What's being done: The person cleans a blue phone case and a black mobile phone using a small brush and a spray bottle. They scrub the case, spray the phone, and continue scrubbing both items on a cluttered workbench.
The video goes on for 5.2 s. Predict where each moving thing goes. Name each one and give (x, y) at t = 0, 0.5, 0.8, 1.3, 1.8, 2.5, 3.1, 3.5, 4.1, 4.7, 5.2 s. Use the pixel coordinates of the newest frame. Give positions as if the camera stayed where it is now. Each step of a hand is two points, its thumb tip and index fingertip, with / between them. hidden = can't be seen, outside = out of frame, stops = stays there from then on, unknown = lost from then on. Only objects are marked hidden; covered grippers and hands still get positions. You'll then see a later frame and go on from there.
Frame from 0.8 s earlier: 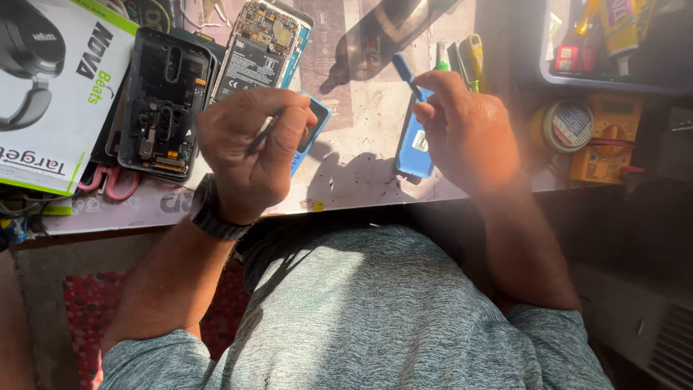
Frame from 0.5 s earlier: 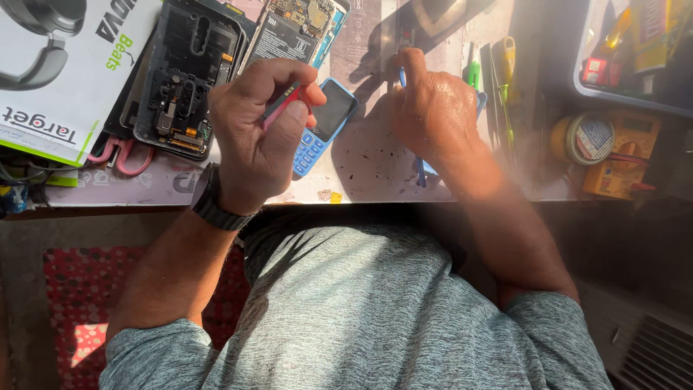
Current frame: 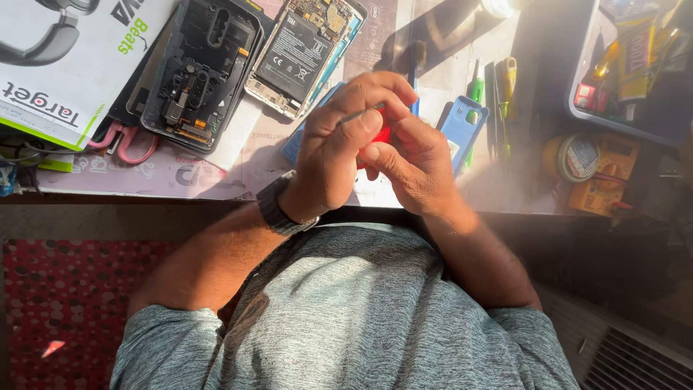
red phone battery: (376, 131) (418, 123) (433, 110) (444, 114) (451, 109) (463, 73) (420, 119) (417, 125) (360, 162) (362, 162) (331, 163)
blue and black keypad phone: (312, 125) (320, 120) (318, 119) (334, 138) (347, 132) (354, 132) (357, 131) (360, 131) (372, 130) (373, 131) (316, 143)
left hand: (365, 114)/(395, 115) (345, 143)/(324, 109) (341, 138)/(324, 96) (359, 159)/(360, 110) (370, 150)/(375, 104) (328, 92)/(373, 101) (338, 111)/(370, 111) (334, 113)/(374, 113) (332, 120)/(380, 129) (352, 128)/(381, 136) (331, 131)/(350, 127)
right hand: (370, 154)/(367, 117) (436, 134)/(429, 108) (466, 118)/(448, 90) (464, 115)/(458, 86) (470, 112)/(471, 81) (444, 96)/(477, 65) (439, 107)/(430, 83) (434, 114)/(425, 88) (374, 154)/(380, 135) (367, 153)/(370, 129) (483, 191)/(606, 175)

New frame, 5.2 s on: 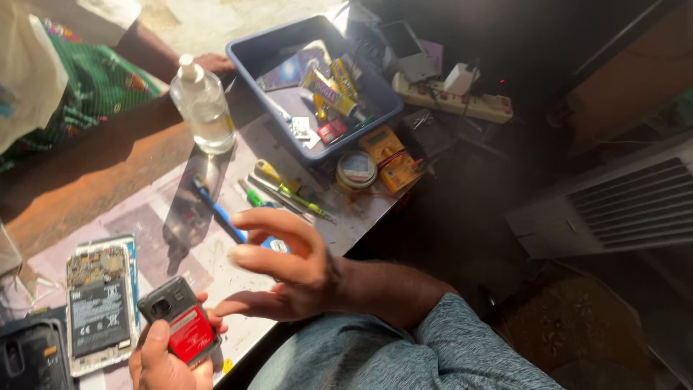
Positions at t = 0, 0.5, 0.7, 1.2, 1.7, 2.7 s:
red phone battery: (191, 334) (162, 336) (142, 349) (162, 323) (186, 315) (178, 315)
blue and black keypad phone: (181, 321) (151, 323) (131, 335) (154, 306) (178, 300) (169, 298)
left hand: (162, 316)/(188, 291) (135, 320)/(149, 291) (107, 331)/(134, 298) (128, 313)/(170, 290) (169, 309)/(188, 291) (154, 310)/(179, 288)
right hand: (234, 302)/(256, 248) (551, 7)/outside (229, 180)/(220, 51) (194, 321)/(174, 287) (200, 318)/(180, 286) (205, 301)/(189, 271)

